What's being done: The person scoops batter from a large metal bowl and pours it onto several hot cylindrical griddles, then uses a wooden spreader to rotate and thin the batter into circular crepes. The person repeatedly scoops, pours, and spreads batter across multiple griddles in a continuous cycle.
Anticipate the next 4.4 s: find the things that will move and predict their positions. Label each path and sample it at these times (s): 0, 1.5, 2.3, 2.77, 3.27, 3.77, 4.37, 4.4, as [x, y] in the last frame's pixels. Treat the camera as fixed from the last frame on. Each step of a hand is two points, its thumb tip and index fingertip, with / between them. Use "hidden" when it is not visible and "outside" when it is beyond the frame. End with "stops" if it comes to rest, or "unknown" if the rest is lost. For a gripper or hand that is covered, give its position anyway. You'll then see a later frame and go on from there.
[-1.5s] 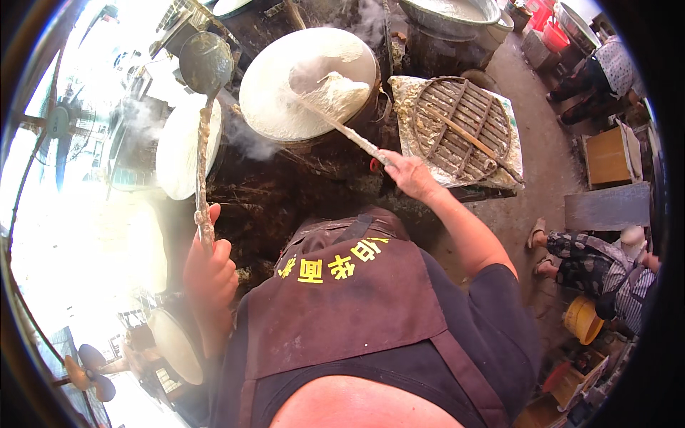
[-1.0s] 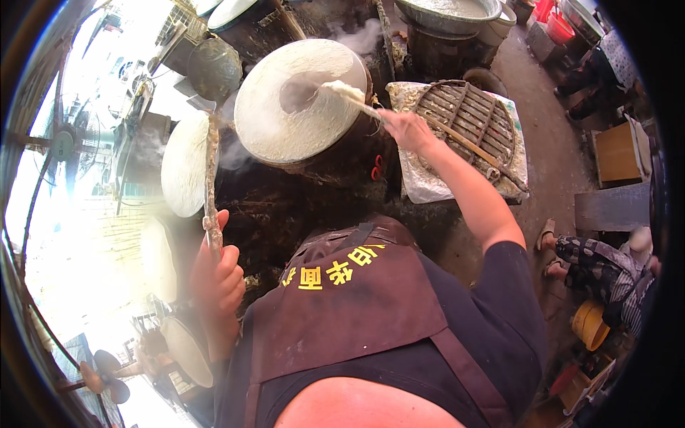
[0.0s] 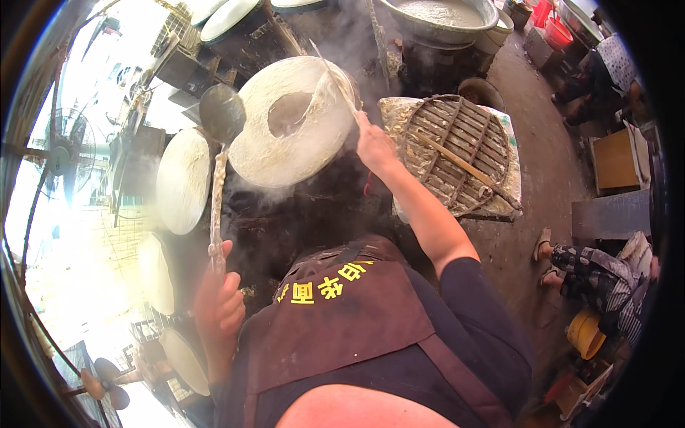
long-handled metal ladle: [219, 177] [204, 201] [224, 200] [237, 158] [237, 187] [229, 254] [232, 298] [234, 300]
long flat wooden spreader: [337, 83] [299, 139] [303, 129] [339, 171] [333, 168] [349, 150] [252, 218] [223, 246]
left hand: [206, 275]/[225, 246] [199, 296]/[214, 271] [219, 252]/[231, 238] [250, 195]/[252, 182] [235, 229]/[246, 220] [234, 318]/[240, 298] [242, 340]/[246, 327] [243, 339]/[249, 327]
right hand: [364, 138]/[361, 115] [328, 174]/[316, 151] [366, 147]/[346, 133] [364, 218]/[359, 190] [364, 216]/[357, 188] [388, 201]/[382, 180] [321, 254]/[307, 237] [304, 271]/[285, 257]

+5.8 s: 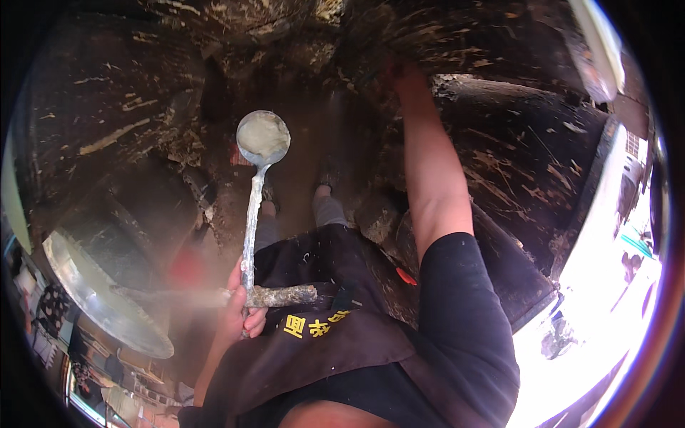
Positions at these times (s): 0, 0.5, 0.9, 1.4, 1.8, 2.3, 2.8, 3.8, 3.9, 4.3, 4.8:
long-handled metal ladle: [257, 190] [272, 192] [292, 195] [293, 193] [308, 196] [315, 192] [308, 193] [313, 191] [312, 190] [309, 188] [313, 202]
long flat wooden spreader: [219, 297] [219, 289] [224, 282] [233, 286] [243, 283] [253, 281] [247, 284] [249, 275] [247, 275] [243, 276] [226, 305]
left hand: [239, 286]/[241, 256] [254, 281]/[255, 249] [270, 281]/[274, 251] [272, 283]/[270, 250] [280, 281]/[275, 250] [288, 278]/[281, 248] [282, 282]/[274, 250] [288, 274]/[281, 244] [287, 274]/[280, 244] [282, 274]/[277, 241] [272, 305]/[276, 259]
right hand: [386, 64]/[388, 61] [402, 60]/[403, 56] [386, 62]/[393, 58] [370, 123]/[371, 124] [432, 235]/[433, 228] [426, 229]/[425, 228] [421, 228]/[421, 228] [454, 154]/[455, 150] [452, 153]/[453, 148] [451, 151]/[453, 147] [407, 150]/[416, 139]

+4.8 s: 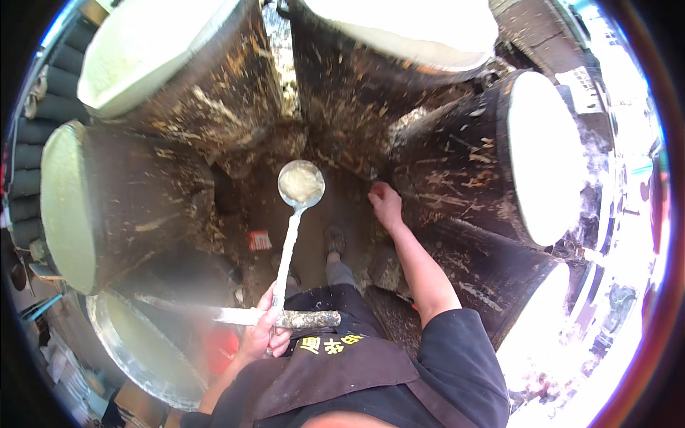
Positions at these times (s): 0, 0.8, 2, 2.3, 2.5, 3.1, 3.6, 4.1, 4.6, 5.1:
long-handled metal ladle: [291, 238] [254, 240] [187, 280] [184, 294] [189, 278] [195, 251] [155, 119] [205, 54] [251, 22] [259, 46]
long flat wooden spreader: [241, 316] [230, 356] [203, 386] [213, 411] [214, 403] [214, 401] [144, 333] [165, 285] [196, 266] [219, 304]
large round crepe: [405, 24] outside [510, 8] outside [378, 23] [377, 19] [379, 25] [397, 28] [387, 25] [390, 19]
left hand: [273, 311]/[276, 284] [251, 344]/[254, 303] [193, 383]/[192, 349] [210, 399]/[208, 363] [209, 390]/[210, 353] [213, 387]/[214, 347] [132, 319]/[142, 265] [160, 247]/[176, 193] [180, 223]/[207, 160] [220, 260]/[226, 190]
right hand: [374, 194]/[378, 183] outside unknown

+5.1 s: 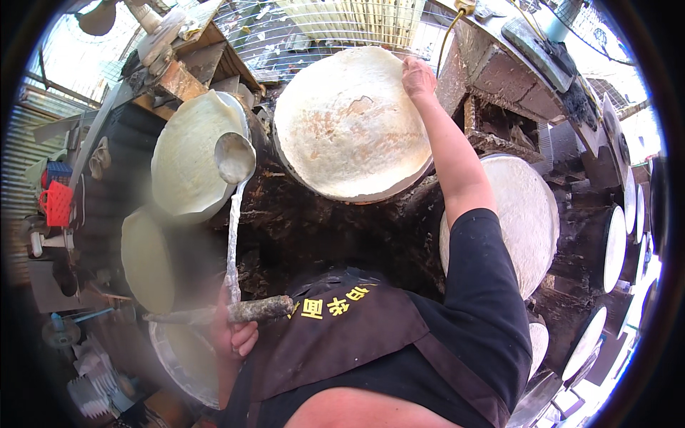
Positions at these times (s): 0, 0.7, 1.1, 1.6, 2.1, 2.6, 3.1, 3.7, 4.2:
long-handled metal ladle: [234, 212] [233, 242] [231, 242] [234, 239] [254, 245] [241, 237] [234, 242] [230, 239] [229, 237]
long flat wooden spreader: [219, 314] [254, 236] [337, 252] [336, 229] [393, 195] [396, 177] [388, 189] [381, 169] [396, 193]
left hand: [221, 299]/[228, 274] [235, 302]/[235, 267] [233, 297]/[233, 262] [232, 301]/[234, 266] [230, 298]/[240, 272] [216, 299]/[226, 275] [214, 300]/[222, 275] [212, 301]/[218, 276] [210, 301]/[216, 275]
right hand: [405, 68]/[404, 65] [317, 294]/[308, 265] [384, 339]/[379, 329] [371, 329]/[372, 299] [401, 294]/[409, 261] [408, 234]/[411, 206] [396, 265]/[397, 236] [401, 240]/[398, 210] [399, 264]/[406, 234]

